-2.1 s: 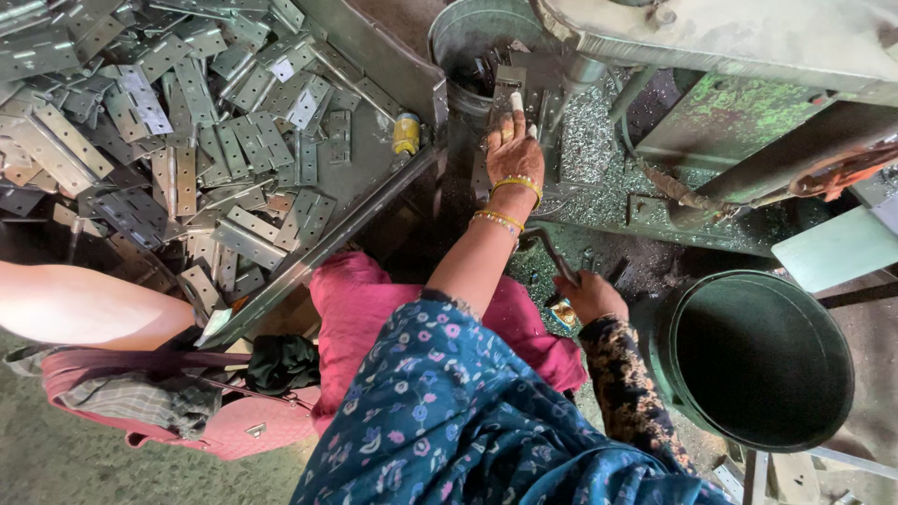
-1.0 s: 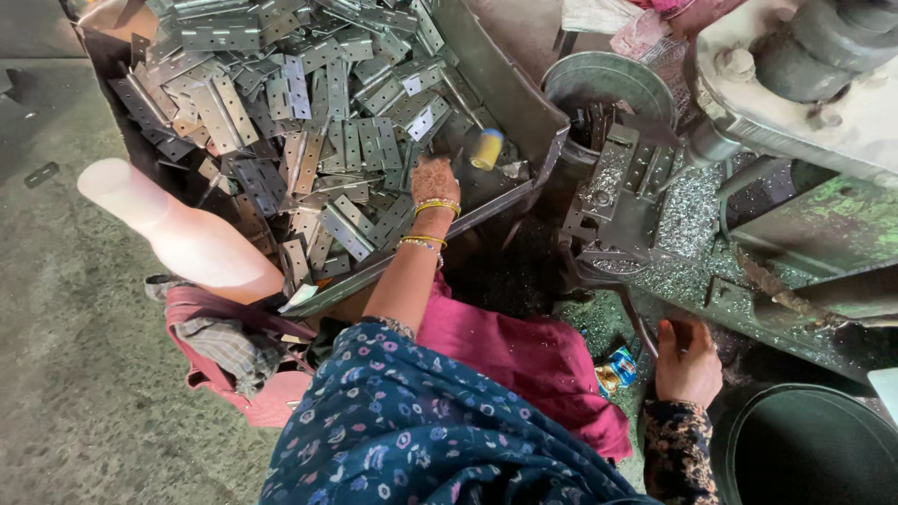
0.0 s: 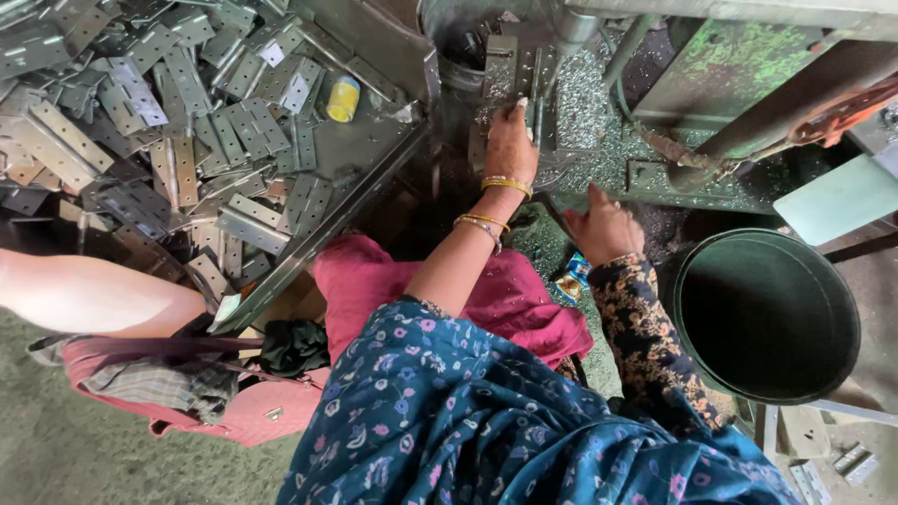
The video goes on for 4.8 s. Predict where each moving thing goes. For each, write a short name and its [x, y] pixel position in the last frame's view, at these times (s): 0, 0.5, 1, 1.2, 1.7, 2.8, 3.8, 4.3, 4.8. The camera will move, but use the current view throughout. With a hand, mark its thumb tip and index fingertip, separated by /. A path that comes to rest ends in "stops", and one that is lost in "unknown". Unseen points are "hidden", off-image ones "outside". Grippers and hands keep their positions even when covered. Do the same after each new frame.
bent metal lever handle: [560, 217] [560, 218] [560, 222] [553, 245] [557, 239] [563, 218] [551, 242] [553, 236] [556, 224]
steel hinge: [533, 107] [539, 93] [536, 91] [535, 84] [537, 76] [538, 144] [534, 116] [534, 101] [536, 81]
left hand: [525, 136]/[522, 109] [543, 146]/[526, 141] [532, 147]/[521, 142] [534, 144]/[521, 137] [529, 130]/[523, 119] [514, 174]/[519, 154] [537, 151]/[521, 129] [526, 132]/[520, 116] [526, 116]/[517, 104]
right hand: [568, 214]/[595, 195] [559, 238]/[578, 237] [556, 250]/[581, 258] [549, 260]/[565, 265] [552, 259]/[571, 262] [588, 197]/[603, 190] [546, 250]/[565, 250] [554, 242]/[573, 257] [557, 243]/[578, 255]

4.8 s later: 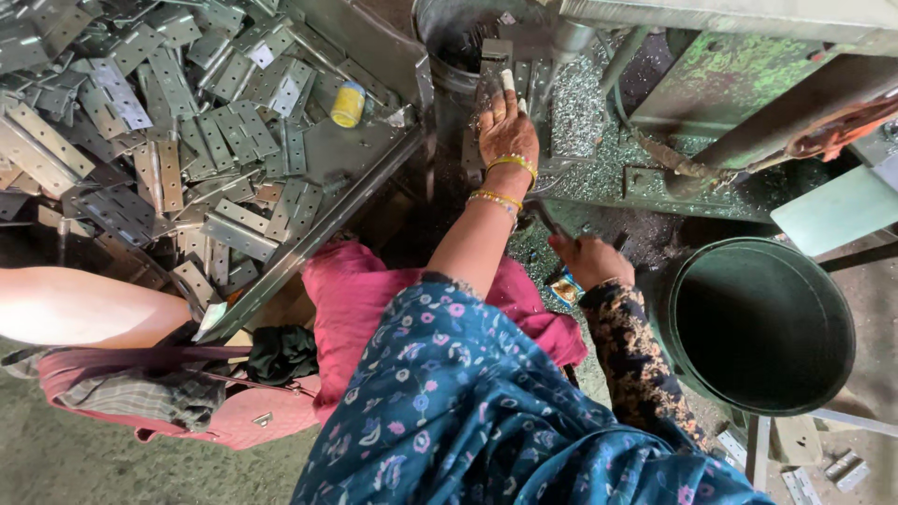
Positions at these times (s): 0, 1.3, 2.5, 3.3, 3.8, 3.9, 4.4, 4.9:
small yellow container with blue cap: [348, 104] [359, 163] [334, 165] stops
bent metal lever handle: [551, 227] [574, 232] [587, 243] [549, 224] [548, 247] [552, 227] [553, 236] [550, 250]
steel hinge: hidden hidden [414, 109] [525, 127] [524, 104] [529, 88] [530, 77] [535, 69]
left hand: [522, 118]/[514, 105] [358, 127]/[356, 112] [400, 132]/[392, 103] [525, 169]/[515, 141] [526, 147]/[515, 132] [526, 137]/[518, 127] [526, 116]/[518, 99] [527, 110]/[522, 90]
right hand: [552, 247]/[574, 258] [606, 213]/[616, 219] [487, 200]/[492, 177] [542, 238]/[568, 235] [546, 260]/[565, 264] [552, 254]/[576, 269] [549, 260]/[567, 268] [547, 263]/[567, 267]

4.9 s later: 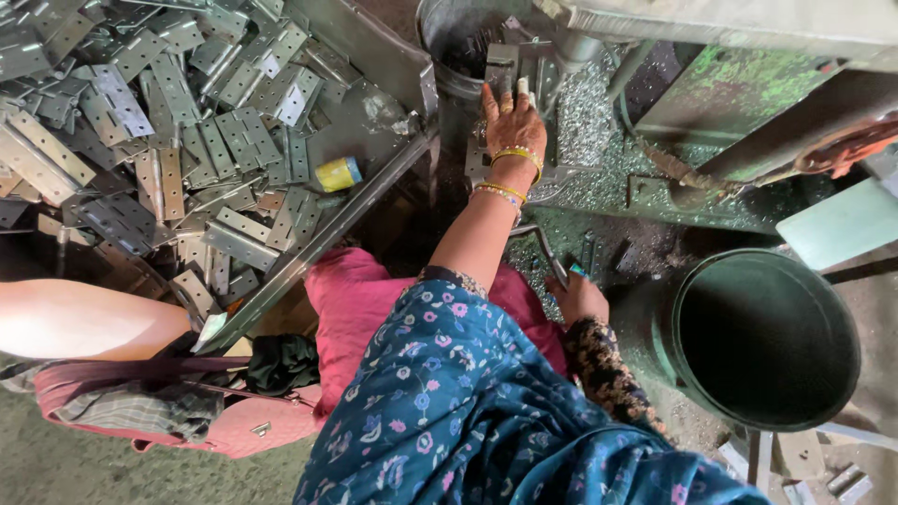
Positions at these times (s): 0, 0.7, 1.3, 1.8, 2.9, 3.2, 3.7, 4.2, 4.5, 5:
small yellow container with blue cap: [337, 174] [337, 174] [337, 174] [337, 174] [337, 174] [377, 150] [389, 133] stops
bent metal lever handle: [551, 260] [554, 236] [552, 258] [552, 261] [561, 252] [575, 231] [580, 234] [562, 226] [561, 229] [554, 249]
steel hinge: [539, 79] [534, 97] [534, 126] [536, 110] [535, 88] [535, 88] [535, 88] [535, 88] [535, 88] hidden
steel hinge: [297, 97] [297, 97] [297, 97] [297, 97] [297, 97] [297, 97] [304, 109] [465, 152] [532, 150] [536, 118]
left hand: [530, 119]/[525, 99] [557, 124]/[549, 101] [538, 156]/[521, 136] [533, 147]/[523, 123] [485, 144]/[483, 114] [379, 150]/[357, 129] [338, 125]/[330, 124] [434, 151]/[436, 119] [539, 183]/[522, 163] [532, 160]/[522, 152]
right hand: [549, 272]/[569, 276] [557, 263]/[576, 248] [545, 274]/[566, 276] [546, 272]/[566, 274] [564, 276]/[585, 273] [605, 224]/[620, 226] [613, 232]/[628, 242] [580, 226]/[598, 229] [558, 245]/[582, 235] [554, 263]/[573, 268]

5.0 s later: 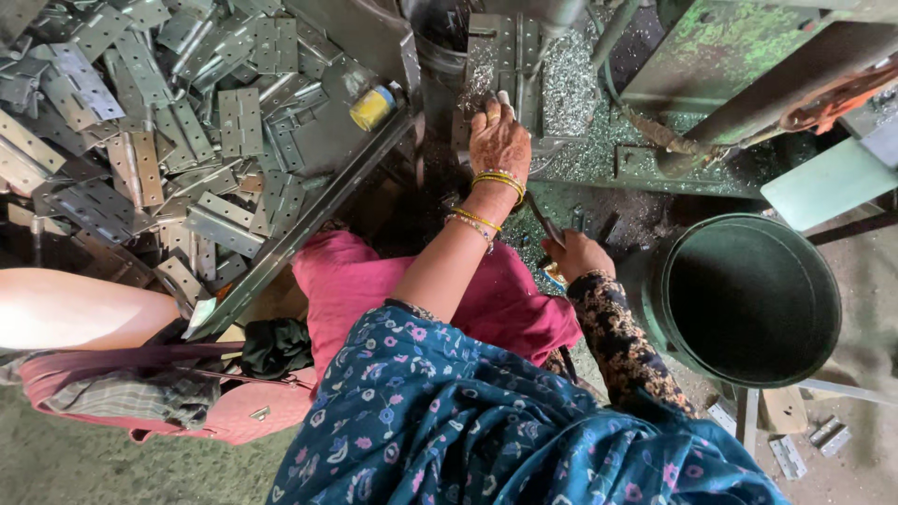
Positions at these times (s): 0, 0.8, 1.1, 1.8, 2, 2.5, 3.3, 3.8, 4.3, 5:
bent metal lever handle: [544, 223] [545, 224] [543, 232] [550, 214] [543, 233] [545, 231] [540, 201] [543, 233] stops
steel hinge: [522, 87] [518, 85] [521, 76] [520, 60] [520, 54] [521, 52] [520, 117] [521, 97] [520, 75] [523, 66]
left hand: [519, 134]/[509, 126] [521, 126]/[510, 110] [520, 136]/[510, 128] [514, 100]/[510, 91] [513, 102]/[506, 81] [511, 91]/[505, 70] [519, 153]/[509, 145] [519, 122]/[511, 105] [516, 108]/[509, 94] [513, 108]/[508, 98]
right hand: [544, 237]/[564, 242] [543, 237]/[565, 243] [538, 246]/[555, 244] [546, 243]/[565, 245] [540, 248]/[560, 251] [537, 249]/[557, 246] [541, 214]/[562, 213] [536, 252]/[553, 249] [540, 246]/[558, 251] [538, 253]/[554, 256]

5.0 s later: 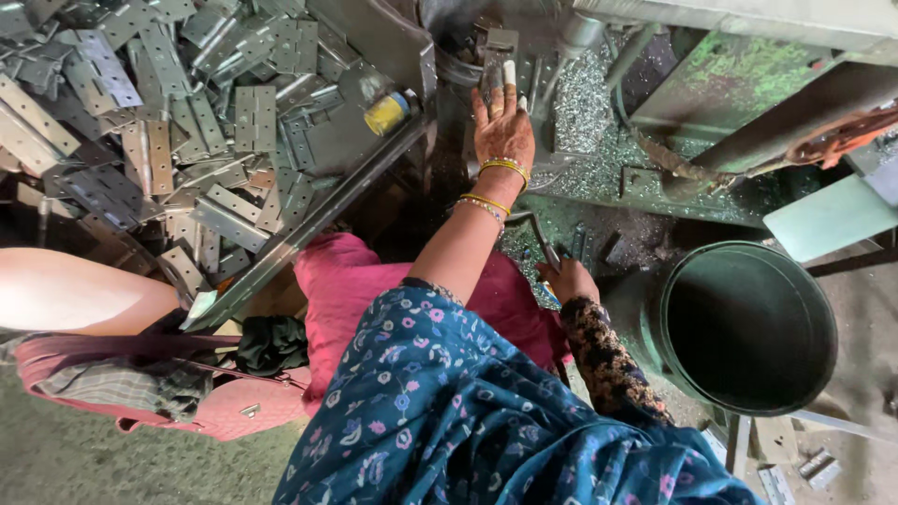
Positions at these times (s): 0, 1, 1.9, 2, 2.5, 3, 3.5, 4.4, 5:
bent metal lever handle: [546, 247] [578, 237] [559, 234] [555, 231] [543, 238] [546, 247] [546, 244] [549, 244] [556, 232]
steel hinge: [255, 119] [271, 85] [526, 132] [525, 131] [527, 105] [533, 96] [534, 88] [534, 72] [530, 106]
left hand: [522, 121]/[517, 111] [327, 111]/[292, 77] [546, 167]/[544, 148] [544, 179]/[551, 148] [528, 135]/[517, 110] [527, 138]/[517, 118] [532, 123]/[524, 102] [533, 102]/[525, 81] [557, 109]/[553, 105]
right hand: [538, 266]/[554, 270] [603, 219]/[618, 219] [566, 223]/[579, 221] [562, 225]/[575, 223] [541, 247]/[561, 248] [540, 260]/[558, 265] [541, 260]/[558, 263] [542, 261]/[563, 260] [568, 223]/[577, 220]

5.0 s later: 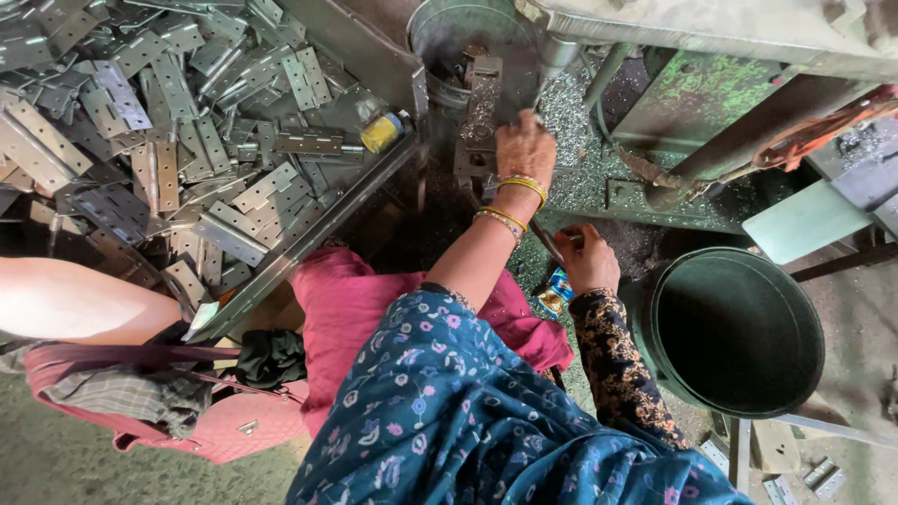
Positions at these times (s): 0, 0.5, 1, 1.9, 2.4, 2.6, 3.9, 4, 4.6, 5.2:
bent metal lever handle: [549, 245] [544, 239] [539, 250] [542, 254] [538, 255] [547, 245] [549, 226] [549, 226] [539, 259] [544, 256]
steel hinge: [519, 126] [521, 129] [522, 118] [520, 99] [521, 96] [525, 97] [525, 99] [525, 99] hidden hidden
steel hinge: [309, 143] [309, 143] [309, 143] [309, 143] [309, 143] [309, 143] [436, 143] [492, 126] [522, 124] [522, 107]
left hand: [545, 130]/[541, 125] [532, 155]/[514, 140] [528, 145]/[514, 123] [511, 133]/[506, 124] [511, 142]/[506, 129] [515, 127]/[508, 113] [422, 119]/[419, 108] [479, 128]/[484, 109] [527, 162]/[514, 155] [518, 147]/[512, 135]
right hand: [560, 236]/[568, 233] [542, 256]/[562, 253] [542, 273]/[554, 276] [540, 264]/[556, 273] [532, 275]/[548, 274] [543, 268]/[562, 274] [564, 235]/[582, 233] [559, 240]/[576, 235] [535, 274]/[550, 275] [540, 274]/[558, 280]

